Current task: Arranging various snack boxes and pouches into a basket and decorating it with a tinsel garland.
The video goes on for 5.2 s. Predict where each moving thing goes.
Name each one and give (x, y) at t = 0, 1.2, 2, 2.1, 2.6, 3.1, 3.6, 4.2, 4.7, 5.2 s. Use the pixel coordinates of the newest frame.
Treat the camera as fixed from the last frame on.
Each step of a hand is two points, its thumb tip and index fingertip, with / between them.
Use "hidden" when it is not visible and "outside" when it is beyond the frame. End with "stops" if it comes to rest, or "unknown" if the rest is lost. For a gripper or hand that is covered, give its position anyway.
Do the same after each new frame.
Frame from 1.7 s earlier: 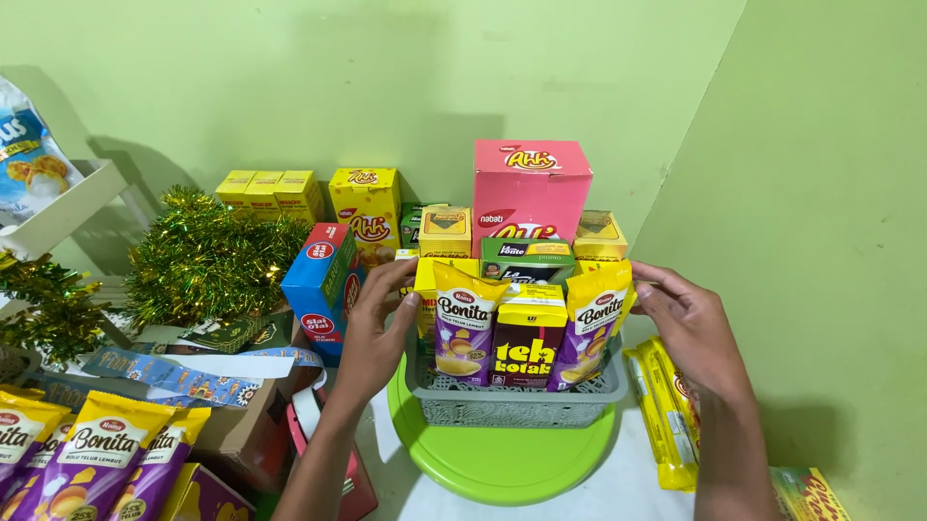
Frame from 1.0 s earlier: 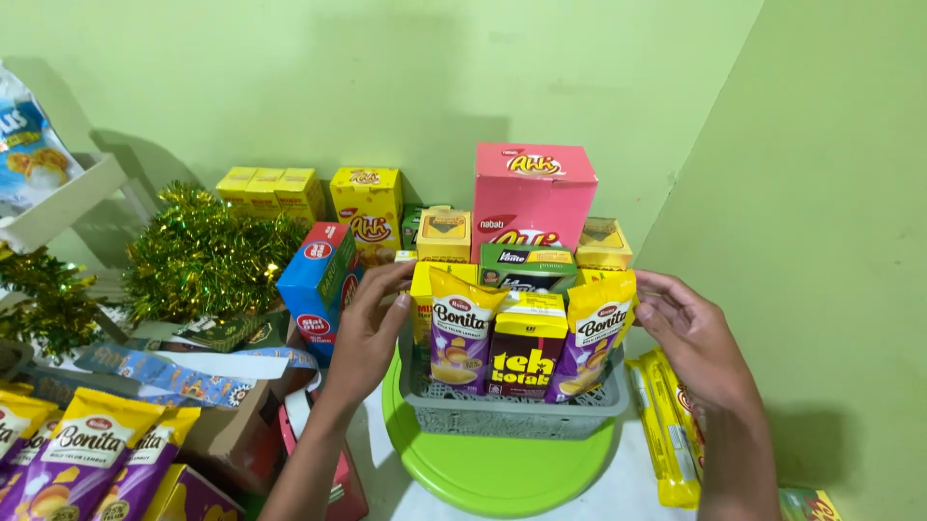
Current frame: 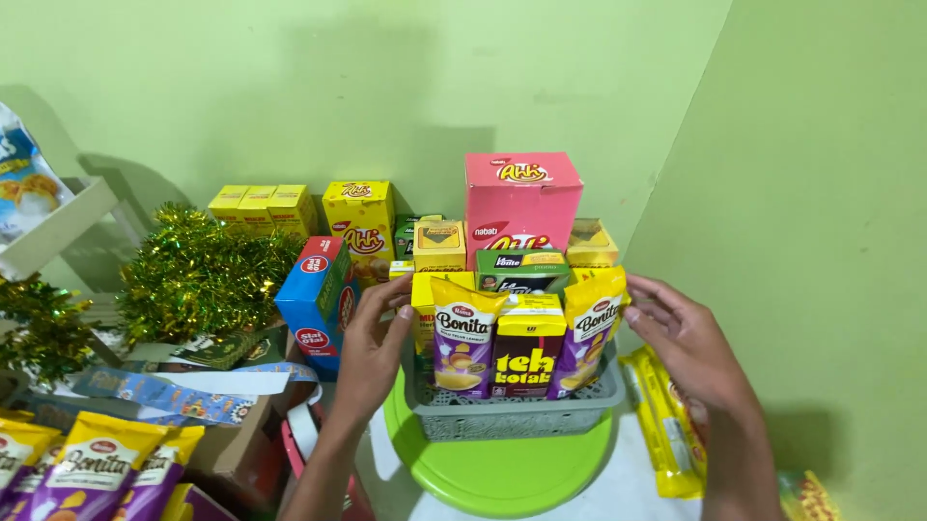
right hand: (628, 314)/(622, 280) (629, 310)/(626, 281) (631, 312)/(635, 261) (630, 307)/(632, 266) (631, 309)/(633, 264) (632, 310)/(635, 260) stops

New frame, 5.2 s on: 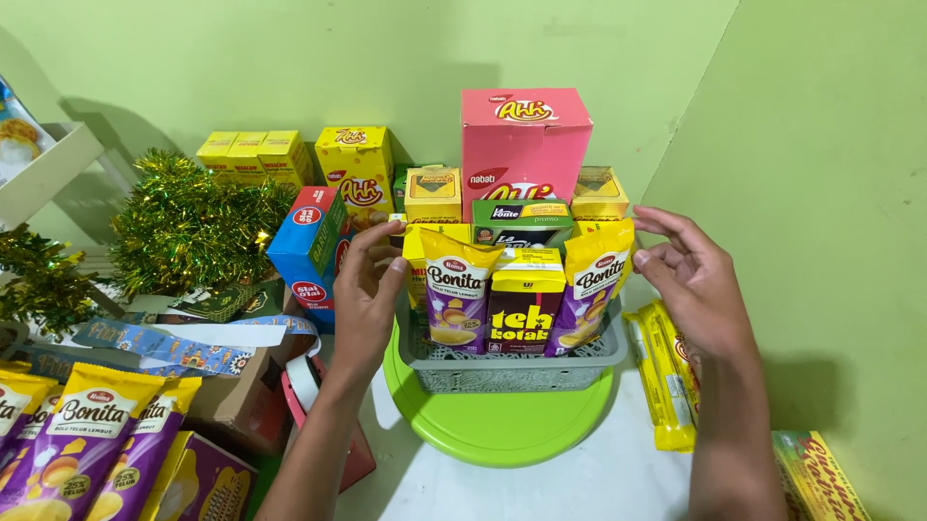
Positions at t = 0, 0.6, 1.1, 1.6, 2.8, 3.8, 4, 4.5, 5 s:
left hand: (400, 262)/(398, 224) (401, 263)/(413, 245) (399, 265)/(422, 250) (396, 270)/(401, 225) (409, 279)/(415, 244) (410, 280)/(420, 256) (414, 281)/(422, 256) (410, 276)/(407, 235) (406, 277)/(419, 251)
right hand: (640, 261)/(641, 207) (635, 269)/(625, 240) (628, 280)/(612, 244) (634, 282)/(617, 243) (638, 281)/(634, 230) (631, 275)/(615, 243) (626, 276)/(611, 243) (638, 272)/(637, 223) (630, 280)/(625, 246)

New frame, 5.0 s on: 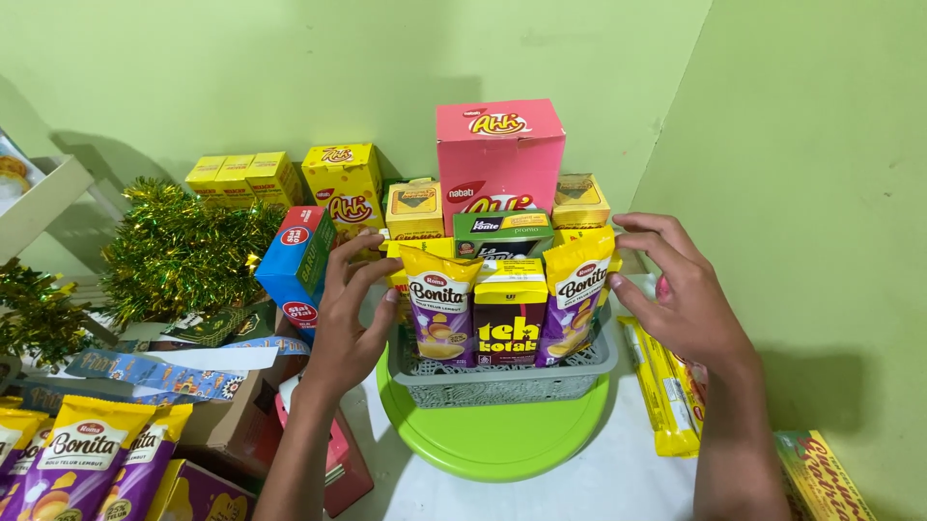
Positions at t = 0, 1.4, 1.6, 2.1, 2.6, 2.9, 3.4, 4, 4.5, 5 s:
left hand: (391, 291)/(403, 265) (383, 278)/(373, 246) (372, 274)/(365, 245) (367, 273)/(364, 250) (370, 275)/(367, 250) (370, 277)/(367, 250) (361, 275)/(358, 247) (398, 297)/(379, 250) (455, 326)/(454, 286) (458, 328)/(455, 281)
right hand: (613, 284)/(606, 250) (608, 304)/(609, 269) (610, 315)/(602, 282) (575, 380)/(565, 319) (501, 432)/(491, 337) (492, 432)/(480, 343) (559, 408)/(553, 333) (614, 327)/(606, 277) (592, 308)/(602, 254) (588, 315)/(600, 254)

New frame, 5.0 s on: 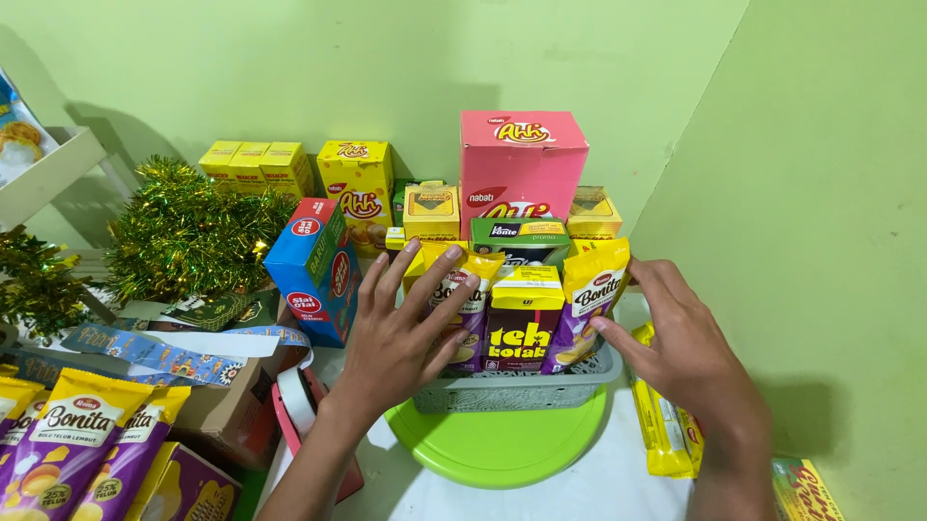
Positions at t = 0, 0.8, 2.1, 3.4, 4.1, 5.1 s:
left hand: (470, 329)/(473, 281) (434, 307)/(422, 260) (398, 280)/(396, 242) (404, 283)/(407, 245) stops
right hand: (599, 325)/(615, 267) (606, 320)/(624, 250) (633, 280)/(643, 226) (626, 288)/(641, 224) (624, 290)/(641, 222) (629, 282)/(644, 218)

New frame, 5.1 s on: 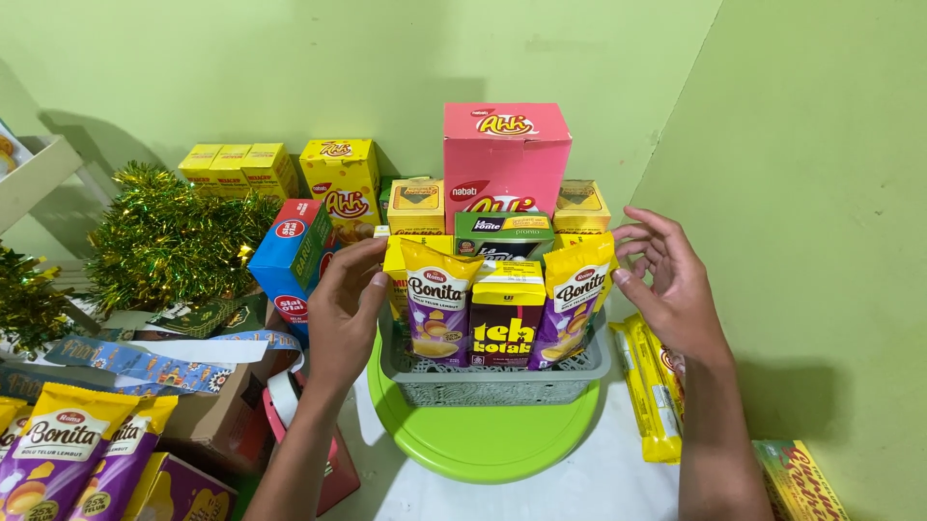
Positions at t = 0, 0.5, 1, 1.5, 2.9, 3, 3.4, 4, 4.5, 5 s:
left hand: (386, 278)/(386, 244) (385, 280)/(383, 246) (384, 279)/(384, 244) (384, 279)/(385, 244) (384, 281)/(384, 245) (384, 281)/(384, 245) (385, 282)/(384, 243) (400, 295)/(392, 247) (405, 293)/(384, 243) (408, 293)/(388, 249)
right hand: (615, 274)/(628, 209) (617, 275)/(636, 205) (617, 275)/(640, 202) (617, 274)/(640, 203) (617, 273)/(634, 205) (617, 273)/(633, 205) (614, 273)/(631, 205) (620, 266)/(626, 206) (611, 277)/(617, 214) (603, 271)/(602, 224)

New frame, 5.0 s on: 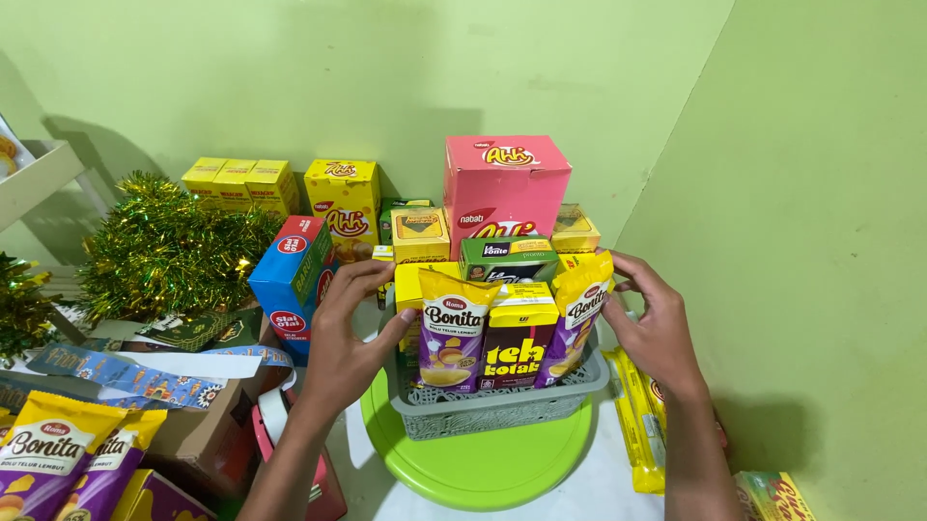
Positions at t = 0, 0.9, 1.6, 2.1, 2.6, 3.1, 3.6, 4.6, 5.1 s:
left hand: (411, 313)/(393, 268) (406, 306)/(388, 254) (403, 303)/(396, 257) (389, 299)/(384, 251) (449, 339)/(470, 307) (453, 340)/(480, 310) (451, 342)/(478, 311) (384, 298)/(396, 255) (378, 294)/(394, 257)
right hand: (600, 299)/(600, 253) (604, 310)/(605, 263) (602, 311)/(605, 266) (596, 314)/(608, 268) (598, 316)/(608, 270) (601, 315)/(608, 270) (600, 314)/(609, 271) (606, 306)/(610, 256) (608, 303)/(608, 264)

